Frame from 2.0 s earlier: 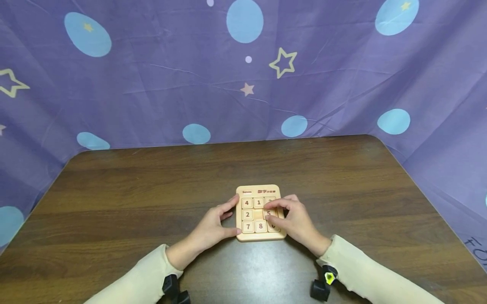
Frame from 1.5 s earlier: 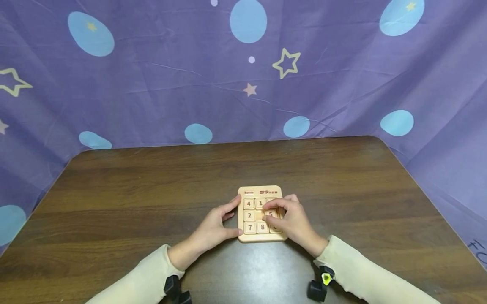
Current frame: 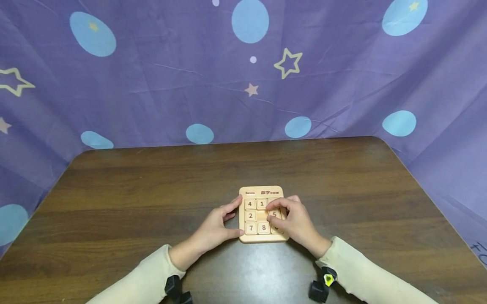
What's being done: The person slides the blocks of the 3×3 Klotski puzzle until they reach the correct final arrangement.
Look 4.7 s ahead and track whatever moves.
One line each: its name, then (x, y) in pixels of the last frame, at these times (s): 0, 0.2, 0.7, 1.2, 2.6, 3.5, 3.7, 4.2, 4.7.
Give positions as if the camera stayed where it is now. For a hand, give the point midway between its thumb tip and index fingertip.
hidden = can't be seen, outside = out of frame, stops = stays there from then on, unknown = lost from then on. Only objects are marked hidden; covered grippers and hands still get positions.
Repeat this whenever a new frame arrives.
wooden tile numbered 1: (262, 203) (262, 203) (262, 203) (261, 204) (262, 208) (263, 216) stops
right hand: (263, 215) (262, 215) (257, 210) (257, 205) (259, 207) (260, 216) (260, 213) (253, 205) (246, 202)

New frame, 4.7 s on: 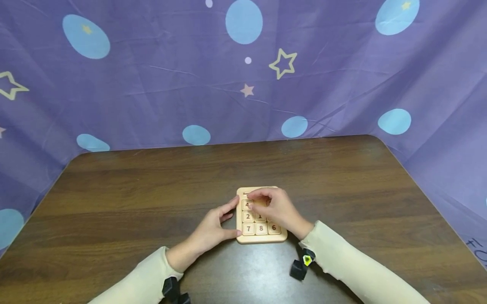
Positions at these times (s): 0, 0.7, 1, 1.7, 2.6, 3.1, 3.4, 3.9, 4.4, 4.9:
wooden tile numbered 4: (247, 205) (248, 204) (247, 204) (247, 205) (248, 205) (249, 205) (250, 205) (251, 205) (255, 204) (261, 206)

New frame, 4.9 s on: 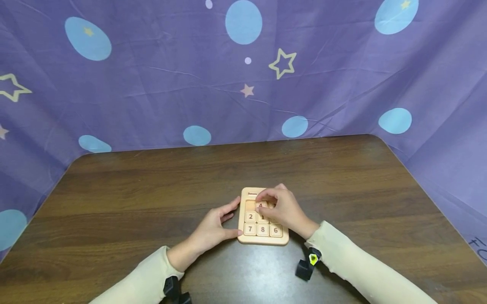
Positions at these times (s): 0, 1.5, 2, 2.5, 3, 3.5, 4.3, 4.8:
wooden tile numbered 2: (250, 217) (250, 217) (250, 217) (250, 218) (250, 218) (250, 212) (249, 206) (249, 206)
right hand: (251, 206) (260, 203) (250, 211) (247, 215) (249, 216) (248, 213) stops

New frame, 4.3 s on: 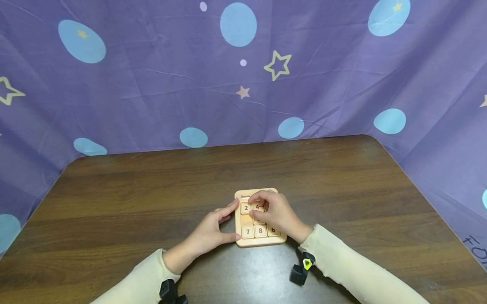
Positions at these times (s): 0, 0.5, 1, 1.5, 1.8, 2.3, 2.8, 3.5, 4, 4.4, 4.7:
wooden tile numbered 1: (258, 222) (258, 222) (258, 222) (258, 222) (258, 222) (258, 218) (257, 219) (248, 220) stops
right hand: (245, 208) (247, 212) (255, 217) (258, 219) (259, 218) (259, 219) (258, 219) (249, 219) (249, 217) (255, 210) (255, 208)

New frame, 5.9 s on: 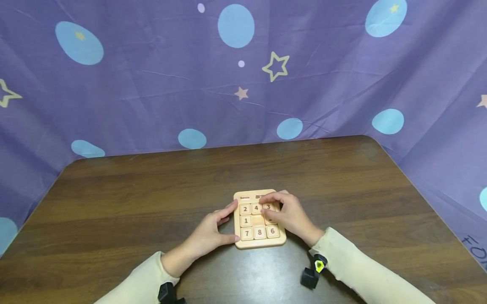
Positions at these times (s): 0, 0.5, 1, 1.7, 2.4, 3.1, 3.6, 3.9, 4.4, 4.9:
wooden tile numbered 4: (256, 208) (256, 209) (257, 217) stops
right hand: (255, 206) (255, 208) (255, 213) (255, 211) (255, 208) (244, 207) (239, 209) (237, 210) stops

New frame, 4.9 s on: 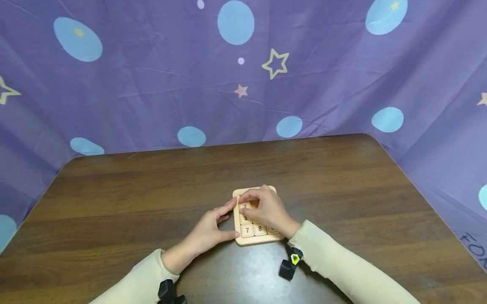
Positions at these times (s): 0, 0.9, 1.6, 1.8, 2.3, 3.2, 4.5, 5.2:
wooden tile numbered 1: (246, 219) (246, 219) (246, 219) (246, 219) (246, 218) (245, 214) (245, 206) (245, 207)
wooden tile numbered 2: (245, 206) (251, 205) (256, 206) stops
right hand: (234, 207) (242, 207) (246, 206) (245, 210) (242, 218) (243, 214) (242, 206) (259, 212)

